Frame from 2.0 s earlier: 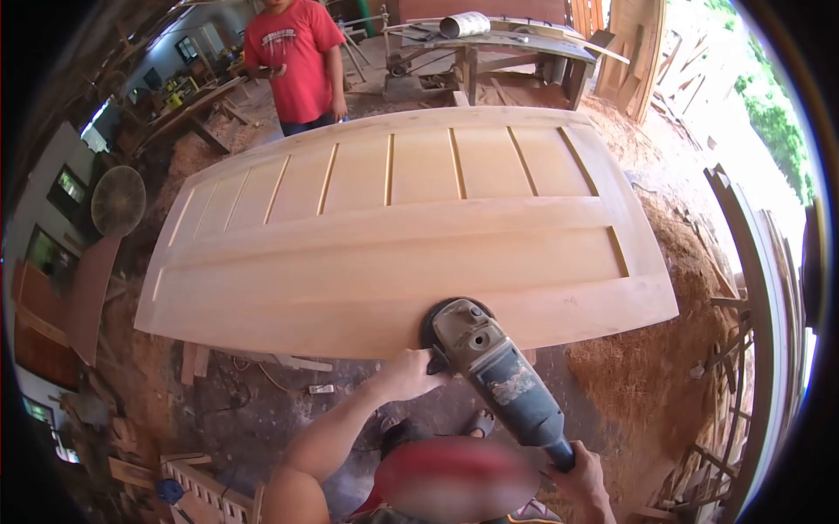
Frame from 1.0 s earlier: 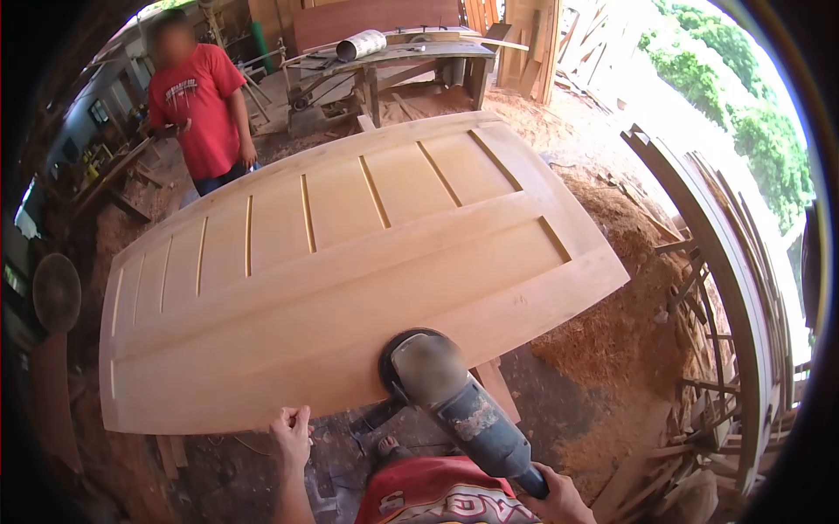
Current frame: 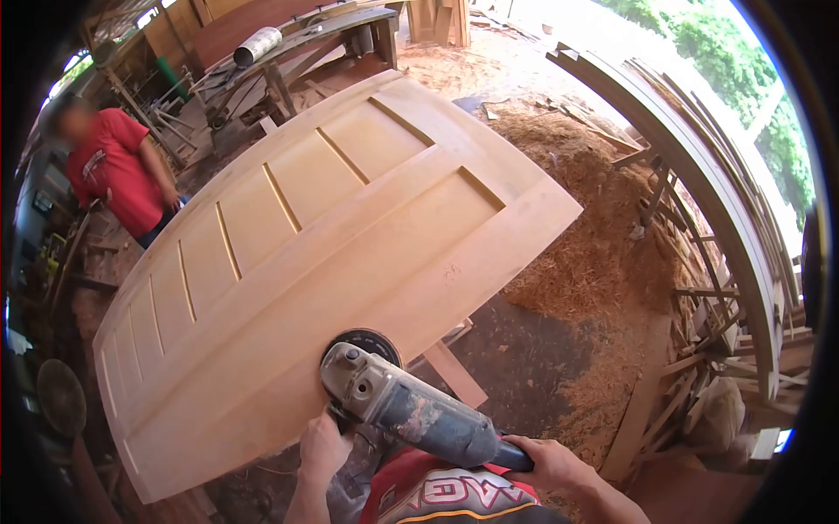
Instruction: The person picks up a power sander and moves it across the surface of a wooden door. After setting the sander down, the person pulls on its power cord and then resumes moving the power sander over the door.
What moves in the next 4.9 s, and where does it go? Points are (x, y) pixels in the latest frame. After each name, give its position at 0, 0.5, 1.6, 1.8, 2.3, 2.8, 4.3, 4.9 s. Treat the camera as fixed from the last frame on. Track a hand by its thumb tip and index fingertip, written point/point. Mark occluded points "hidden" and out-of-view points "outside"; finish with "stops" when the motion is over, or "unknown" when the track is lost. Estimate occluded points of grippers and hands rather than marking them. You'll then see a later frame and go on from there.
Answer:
blue-grey power sander: (406, 407) (406, 407) (458, 376) (477, 354) (521, 301) (445, 323) (621, 228) (495, 341)
left hand: (355, 424)/(339, 414) (358, 423)/(340, 417) (402, 399)/(385, 390) (424, 368)/(403, 357) (446, 313)/(441, 306) (381, 353)/(364, 344) (566, 214)/(566, 211) (432, 358)/(415, 346)
right hand: (510, 477)/(504, 439) (508, 478)/(504, 440) (554, 436)/(543, 398) (571, 424)/(568, 380) (599, 375)/(599, 341) (556, 383)/(544, 346) (665, 306)/(664, 285) (584, 416)/(581, 382)

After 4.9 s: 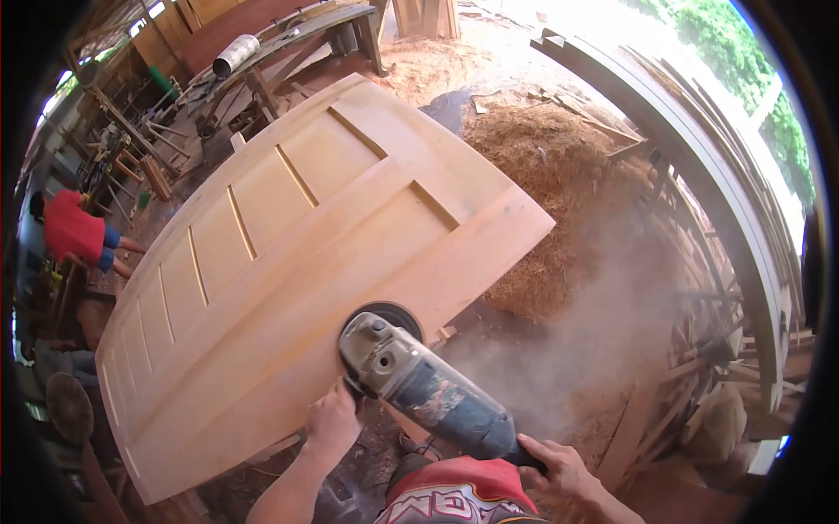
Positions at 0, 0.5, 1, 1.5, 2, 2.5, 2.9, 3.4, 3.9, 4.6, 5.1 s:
blue-grey power sander: (423, 388) (518, 330) (547, 229) (575, 239) (582, 269) (553, 267) (546, 198) (523, 201) (533, 251) (572, 276) (581, 272)
left hand: (360, 400)/(343, 386) (439, 329)/(434, 314) (472, 221)/(467, 213) (503, 220)/(504, 212) (521, 251)/(515, 237) (484, 252)/(480, 244) (475, 187)/(472, 183) (448, 198)/(445, 192) (458, 241)/(457, 232) (500, 262)/(499, 253) (514, 255)/(511, 248)
right hand: (520, 474)/(520, 438) (578, 438)/(589, 401) (603, 339)/(607, 303) (613, 356)/(623, 324) (611, 384)/(625, 353) (601, 382)/(611, 346) (603, 298)/(607, 264) (591, 299)/(592, 266) (593, 359)/(599, 322) (615, 388)/(623, 357) (623, 384)/(631, 354)

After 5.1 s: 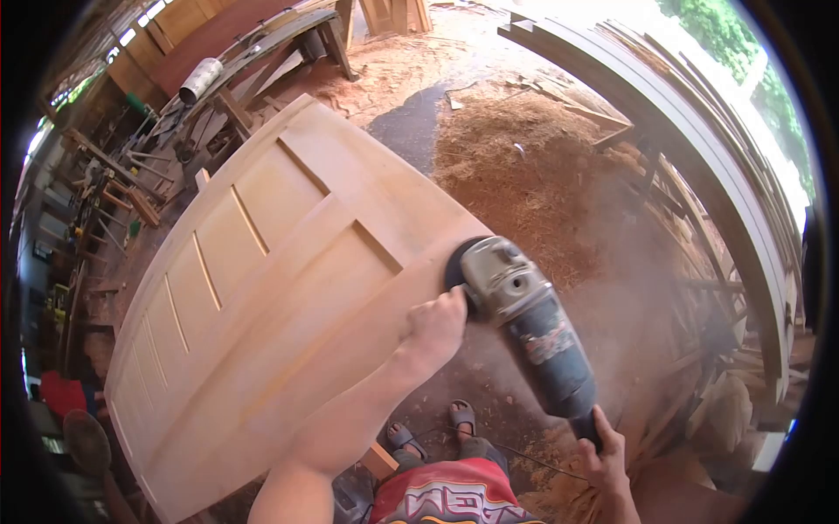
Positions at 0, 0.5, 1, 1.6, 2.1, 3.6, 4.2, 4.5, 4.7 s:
blue-grey power sander: (535, 325) (415, 370) (340, 408) (347, 417) (236, 473) (261, 471) (368, 425) (295, 469) (250, 492)
left hand: (454, 310)/(451, 302) (341, 378)/(338, 369) (292, 421)/(282, 413) (290, 423)/(287, 418) (225, 482)/(217, 477) (234, 470)/(230, 463) (305, 404)/(304, 399) (250, 458)/(249, 451) (230, 488)/(225, 487)
right hand: (581, 443)/(594, 408) (511, 471)/(517, 434) (444, 492)/(439, 460) (438, 501)/(454, 462) outside/(293, 509) outside/(330, 521) (438, 519)/(457, 489) outside outside

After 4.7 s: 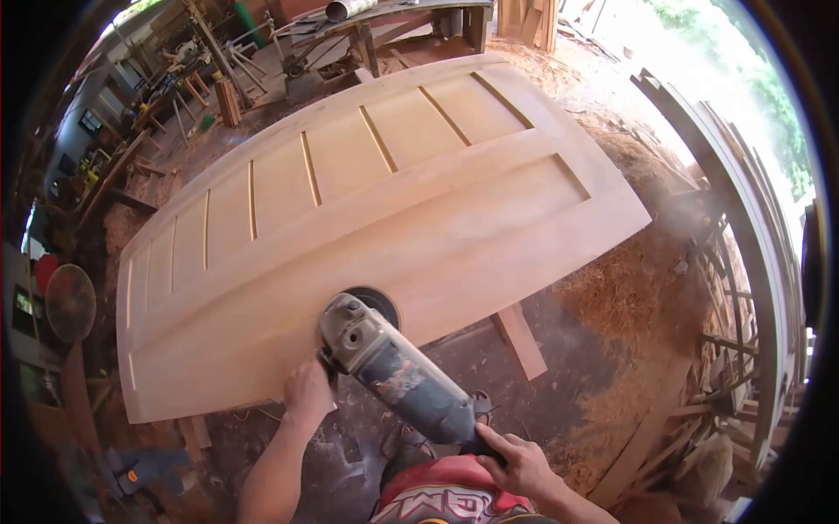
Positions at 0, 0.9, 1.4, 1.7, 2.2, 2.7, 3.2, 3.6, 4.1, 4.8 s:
blue-grey power sander: (391, 369) (485, 367) (392, 380) (476, 352) (585, 304) (329, 369) (445, 331) (618, 275) (599, 272) (276, 380)
left hand: (331, 371)/(321, 369) (407, 368)/(404, 364) (316, 384)/(314, 380) unknown
right hand: (479, 462)/(480, 427) (558, 456)/(567, 422) (482, 460)/(476, 431) unknown

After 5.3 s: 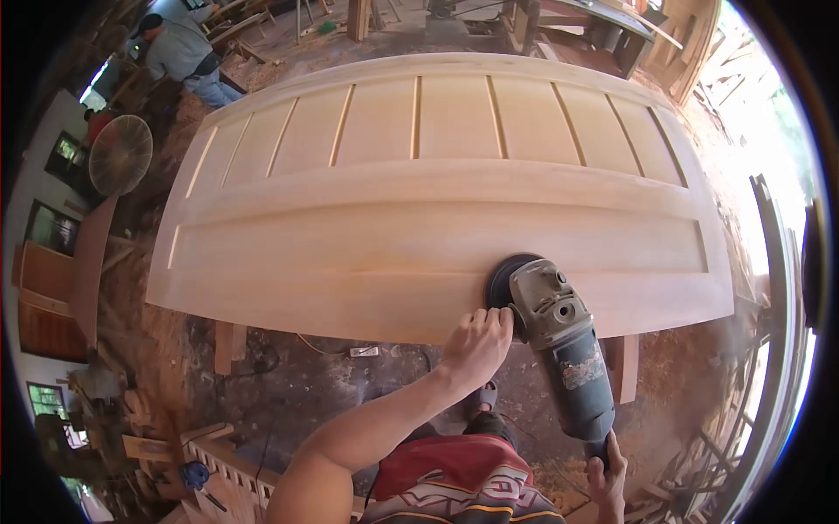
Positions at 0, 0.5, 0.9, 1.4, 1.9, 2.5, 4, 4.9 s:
blue-grey power sander: (572, 354) (319, 324) (398, 343) (608, 361) (535, 358) (373, 342) (336, 350) (517, 394)
left hand: (496, 327)/(493, 322) (274, 322)/(268, 310) (329, 325)/(328, 317) (547, 322)/(547, 314) (462, 326)/(466, 309) (329, 375)/(306, 338) (284, 344)/(273, 317) (441, 357)/(442, 348)
right hand: (590, 458)/(604, 428) (378, 436)/(385, 402) (447, 459)/(470, 427) (600, 470)/(614, 446) (541, 476)/(563, 449) (420, 463)/(438, 430) (388, 469)/(407, 435) (520, 499)/(545, 473)

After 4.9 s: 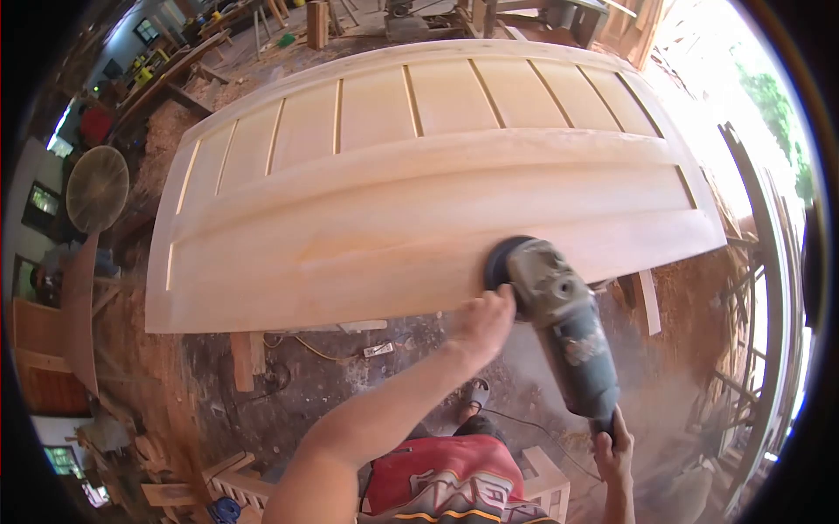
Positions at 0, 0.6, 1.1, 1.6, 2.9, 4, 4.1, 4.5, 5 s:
blue-grey power sander: (573, 327) (394, 306) (625, 300) (563, 323) (689, 274) (495, 289) (470, 294) (350, 304) (500, 305)
left hand: (496, 308)/(494, 299) (328, 322)/(321, 302) (557, 282)/(556, 271) (485, 311)/(483, 298) (643, 239)/(643, 228) (412, 289)/(409, 269) (388, 297)/(383, 276) (298, 315)/(289, 300) (410, 298)/(408, 285)
right hand: (599, 432)/(611, 404) (499, 395)/(489, 345) (644, 407)/(666, 363) (601, 430)/(621, 387) (689, 373)/(698, 353) (561, 405)/(573, 364) (542, 408)/(554, 365) (451, 407)/(449, 361) (571, 409)/(581, 372)

